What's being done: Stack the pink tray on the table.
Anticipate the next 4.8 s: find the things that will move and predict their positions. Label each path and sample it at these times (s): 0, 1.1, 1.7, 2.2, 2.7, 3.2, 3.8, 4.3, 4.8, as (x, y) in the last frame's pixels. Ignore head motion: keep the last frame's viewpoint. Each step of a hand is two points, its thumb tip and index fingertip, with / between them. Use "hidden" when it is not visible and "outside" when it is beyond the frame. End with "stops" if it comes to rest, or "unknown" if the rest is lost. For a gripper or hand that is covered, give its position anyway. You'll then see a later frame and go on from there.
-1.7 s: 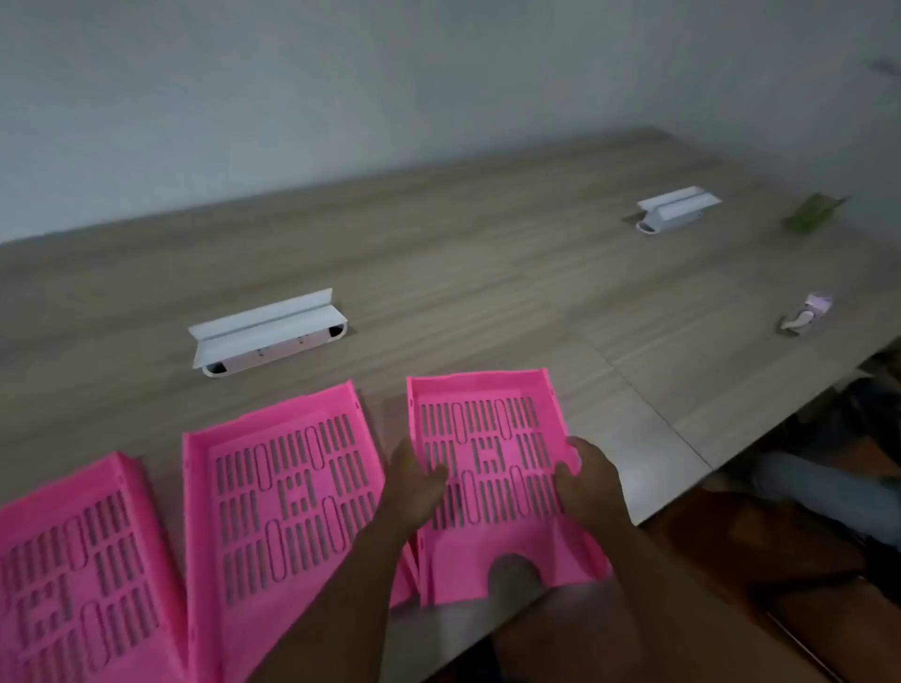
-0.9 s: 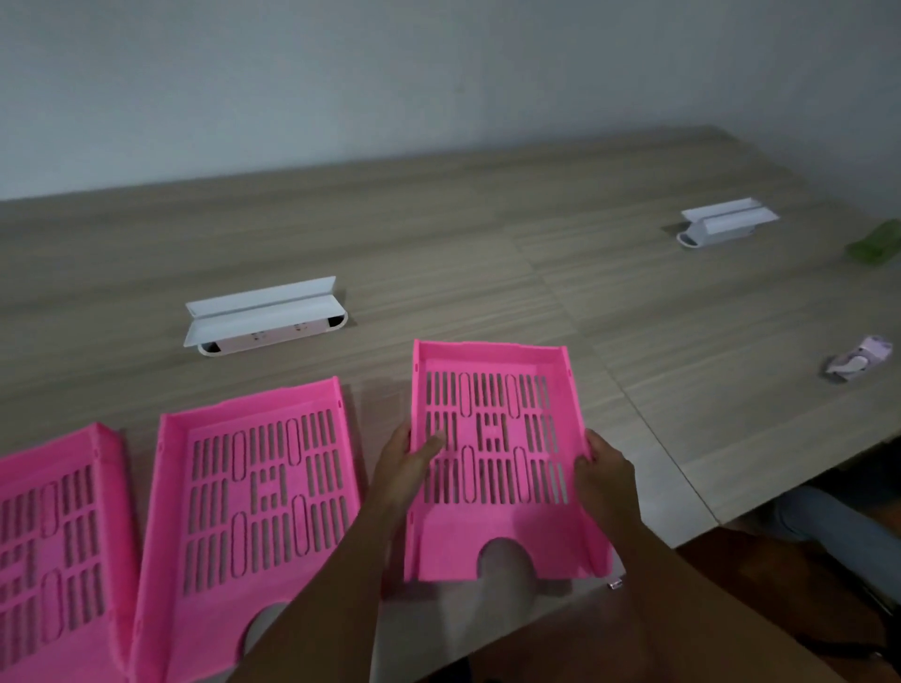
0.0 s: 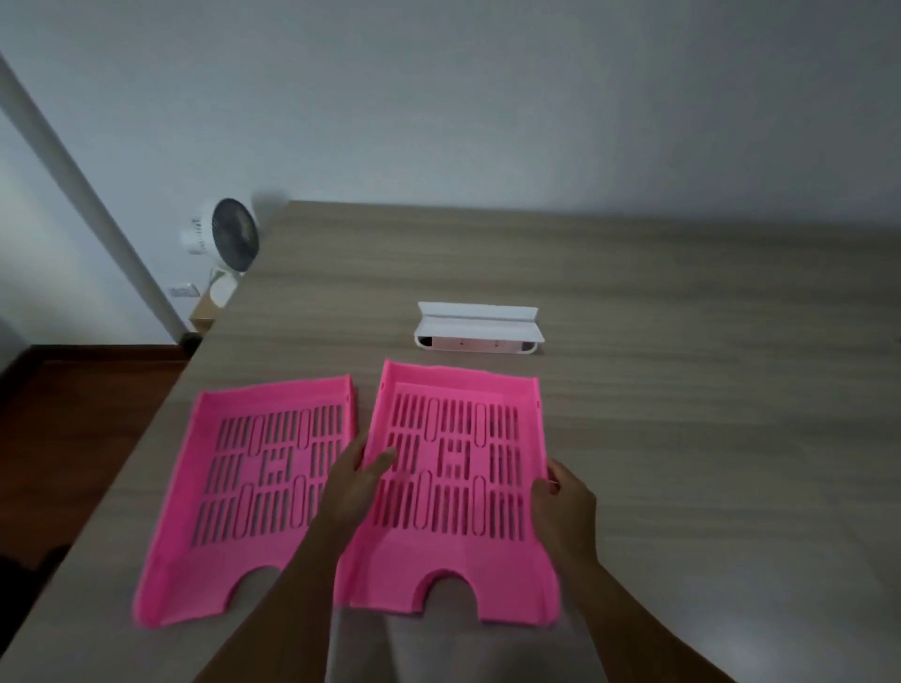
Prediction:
pink paper tray: (452, 482) (476, 478) (482, 474) (485, 472) (484, 471) (480, 471) (480, 471) (480, 471) (481, 506)
pink paper tray: (265, 486) (265, 486) (265, 486) (265, 486) (265, 486) (265, 486) (275, 454) (432, 417) (492, 465)
left hand: (391, 450)/(392, 431) (429, 463)/(396, 429) (430, 456)/(415, 430) (438, 454)/(415, 428) (412, 439)/(387, 414) (221, 477)/(201, 458) (170, 480)/(164, 459) (338, 440)/(325, 416) (419, 469)/(401, 448)
right hand: (542, 483)/(522, 473) (564, 480)/(541, 486) (564, 484)/(549, 479) (565, 485)/(552, 480) (548, 435)/(551, 410) (330, 454)/(334, 428) (334, 457)/(342, 446) (522, 434)/(529, 450) (586, 481)/(596, 502)

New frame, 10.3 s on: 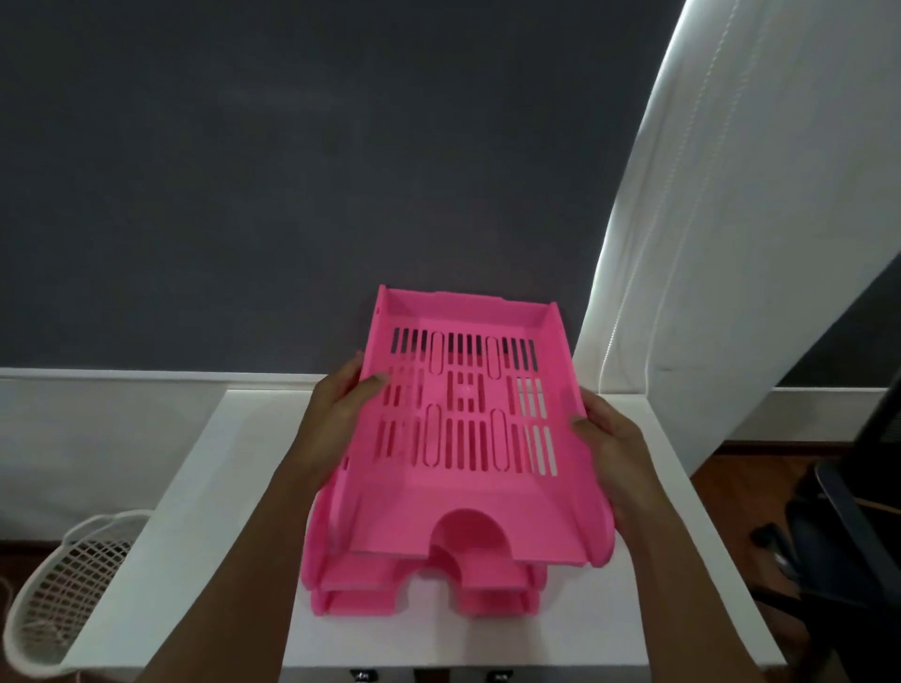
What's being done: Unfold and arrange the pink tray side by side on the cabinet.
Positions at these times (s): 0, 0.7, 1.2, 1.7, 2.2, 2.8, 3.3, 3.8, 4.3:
pink paper tray: (408, 568) (408, 568) (408, 568) (408, 568) (425, 467) (244, 459) (232, 501) (260, 494) (260, 494)
pink paper tray: (469, 417) (656, 496) (622, 490) stops
left hand: (380, 379)/(397, 366) (598, 450)/(580, 442) (582, 447)/(546, 404) (508, 396)/(493, 369) (360, 442)/(371, 445) (149, 416)/(164, 434) (118, 455)/(136, 468) (200, 456)/(174, 444) (352, 486)/(340, 450)
right hand: (565, 421)/(551, 393) (773, 498)/(749, 464) (722, 488)/(699, 463) (653, 427)/(651, 408) (512, 454)/(507, 428) (311, 446)/(341, 415) (278, 489)/(328, 446) (311, 456)/(336, 415) (538, 475)/(569, 458)

